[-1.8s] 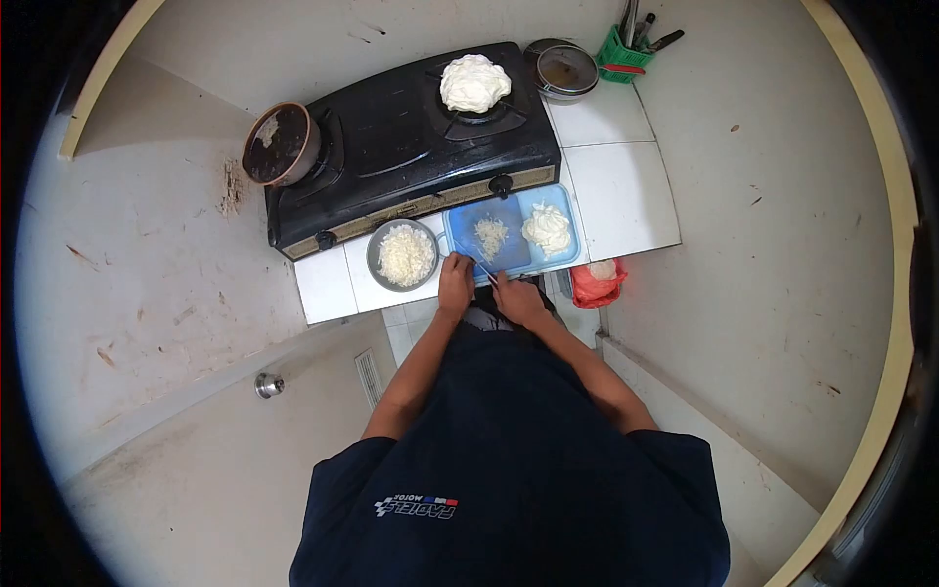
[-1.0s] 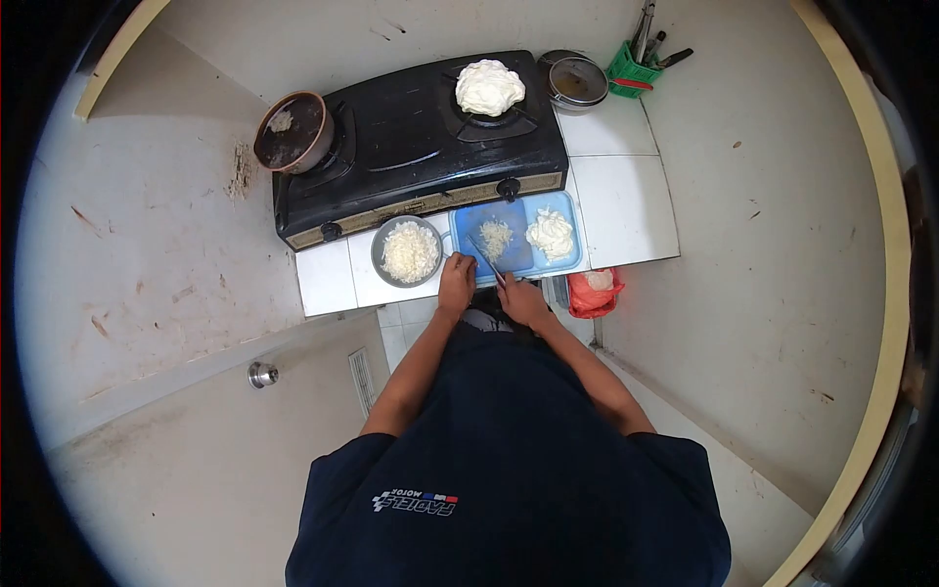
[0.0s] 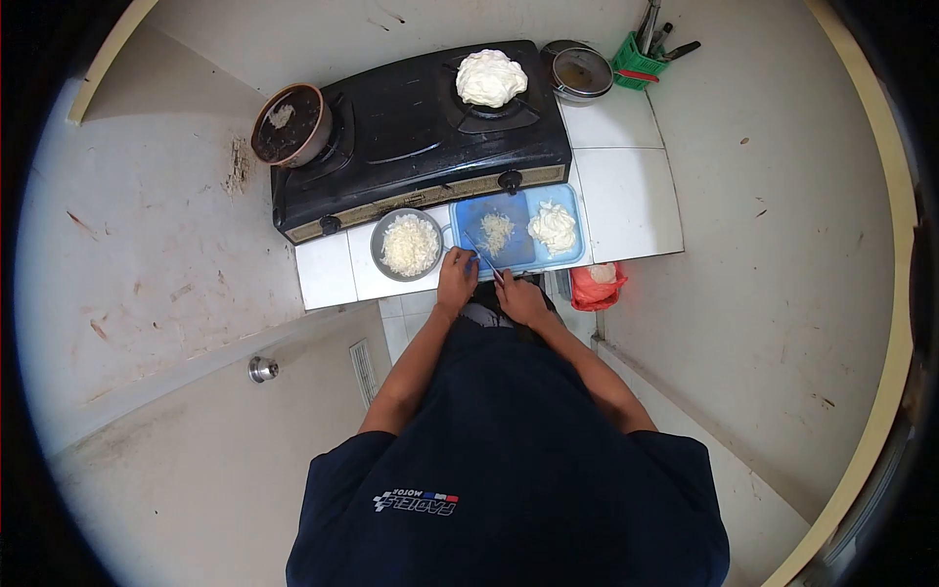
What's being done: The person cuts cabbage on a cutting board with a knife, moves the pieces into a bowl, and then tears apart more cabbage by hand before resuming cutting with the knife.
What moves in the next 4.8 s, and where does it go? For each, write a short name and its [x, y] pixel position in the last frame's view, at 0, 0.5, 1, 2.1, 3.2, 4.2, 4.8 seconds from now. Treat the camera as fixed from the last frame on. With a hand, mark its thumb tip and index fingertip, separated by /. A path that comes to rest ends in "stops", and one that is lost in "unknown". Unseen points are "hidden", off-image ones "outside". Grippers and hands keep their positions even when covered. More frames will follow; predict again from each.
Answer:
kitchen knife with dark red handle: [489, 263] [491, 270] [501, 272] [513, 241] [587, 295] [597, 264] [593, 259]
left hand: [475, 263]/[474, 255] [475, 262]/[474, 256] [475, 261]/[467, 261] [492, 257]/[509, 229] [553, 232]/[562, 213] [567, 240]/[568, 228] [562, 243]/[554, 241]
right hand: [497, 288]/[506, 277] [499, 289]/[508, 279] [511, 295]/[520, 282] [534, 263]/[536, 254] [582, 310]/[589, 308] [593, 286]/[598, 285] [590, 278]/[593, 279]

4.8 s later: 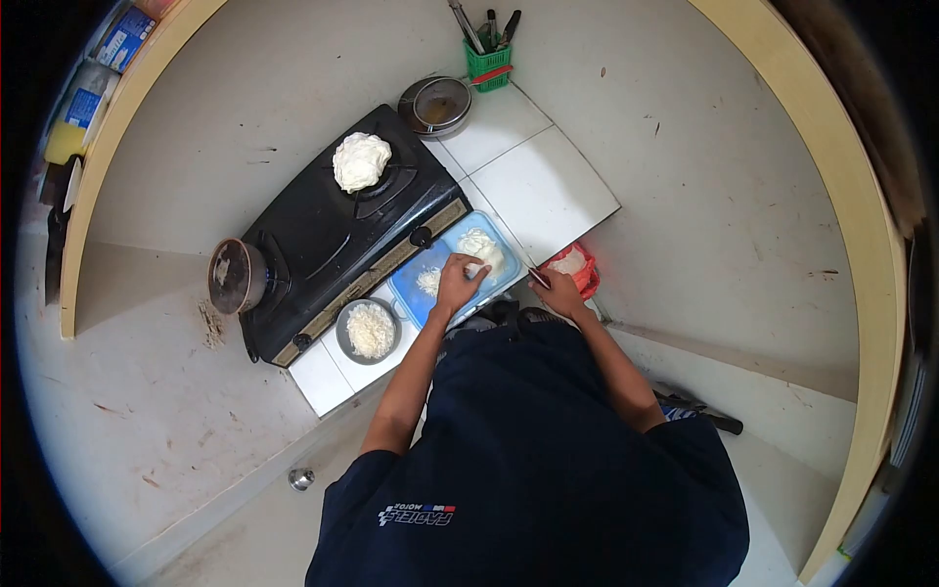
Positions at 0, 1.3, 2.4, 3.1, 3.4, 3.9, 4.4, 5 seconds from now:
kitchen knife with dark red handle: [527, 266] [519, 267] [517, 263] [499, 250] hidden hidden hidden hidden
torn white cabbage leaf: [475, 269] [457, 257] [457, 263] [443, 274] [446, 271] [451, 276] stops
left hand: [485, 268]/[479, 270] [457, 253]/[459, 251] [459, 261]/[462, 259] [438, 275]/[438, 273] [443, 272]/[444, 267] [449, 278]/[447, 272] [445, 280]/[445, 273] [445, 285]/[443, 276]
right hand: [530, 285]/[538, 283] [525, 282]/[534, 283] [521, 278]/[530, 277] [505, 264]/[518, 251] [486, 259]/[489, 244] [469, 254]/[468, 251] [458, 269]/[457, 263] [452, 277]/[450, 258]

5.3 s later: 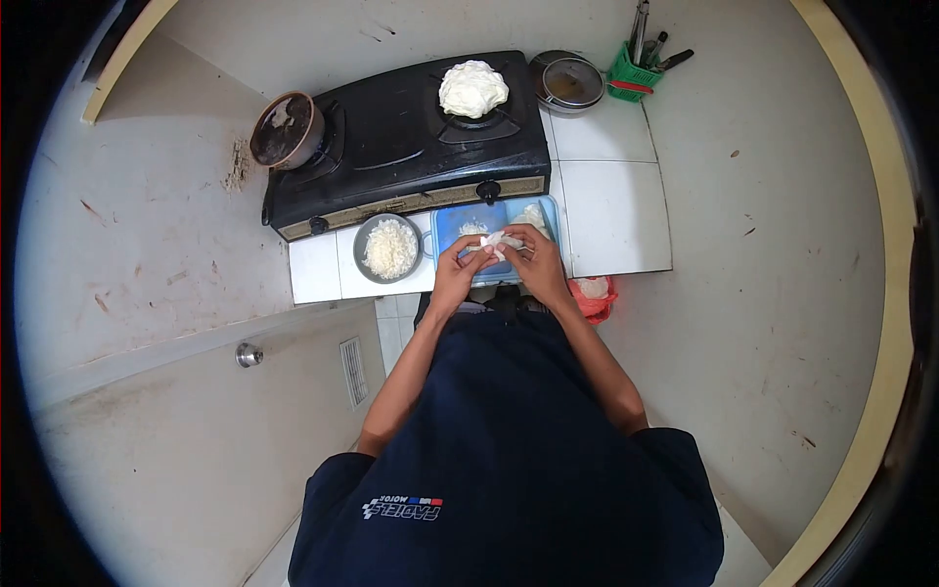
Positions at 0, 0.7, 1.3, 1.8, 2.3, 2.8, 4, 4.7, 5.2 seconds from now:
torn white cabbage leaf: [494, 244] [499, 239] [524, 236] [531, 240] [513, 248] [512, 259] [515, 246] [519, 245] [505, 249]
left hand: [487, 248]/[490, 239] [492, 243]/[492, 235] [518, 232]/[520, 230] [529, 235]/[534, 228] [508, 236]/[510, 235] [506, 247]/[510, 243] [511, 247]/[514, 234] [514, 244]/[517, 237] [498, 245]/[501, 241]
right hand: [500, 249]/[503, 232] [509, 245]/[508, 239] [541, 234]/[537, 232] [540, 237]/[537, 235] [516, 242]/[517, 242] [513, 253]/[517, 254] [521, 247]/[521, 237] [522, 252]/[524, 243] [513, 257]/[515, 247]

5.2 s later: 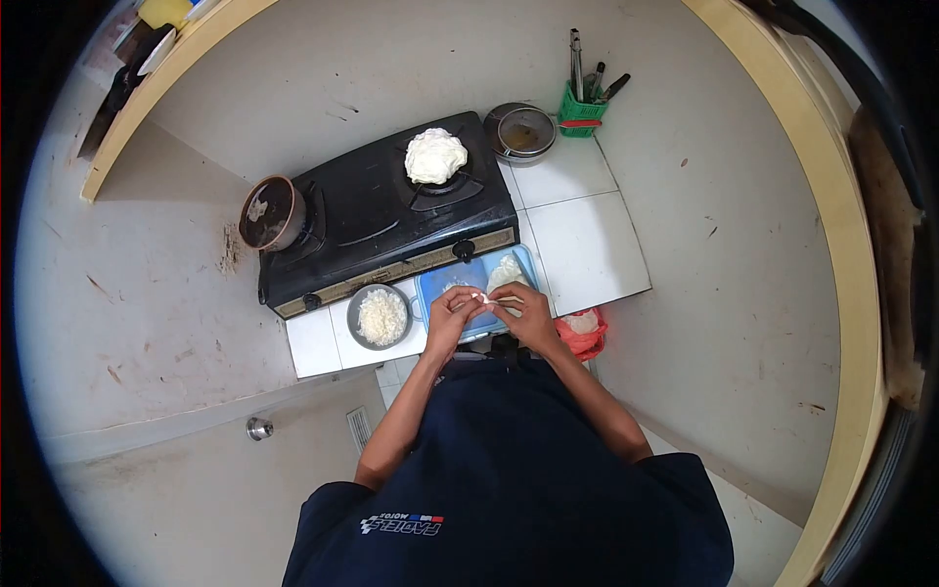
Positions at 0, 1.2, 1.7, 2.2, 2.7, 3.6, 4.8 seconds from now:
kitchen knife with dark red handle: hidden [535, 291] [518, 294] [499, 309] [475, 327] [462, 328] [463, 327]
torn white cabbage leaf: [484, 301] [448, 308] [446, 322] stops
left hand: [477, 298]/[479, 294] [452, 311]/[451, 303] [446, 324]/[443, 322] [446, 328]/[445, 326] [445, 323]/[445, 318] stops
right hand: [492, 307]/[492, 297] [540, 308]/[545, 290] [527, 324]/[534, 306] [514, 334]/[516, 313] [486, 345]/[492, 335] [467, 340]/[481, 339] [472, 344]/[486, 342]

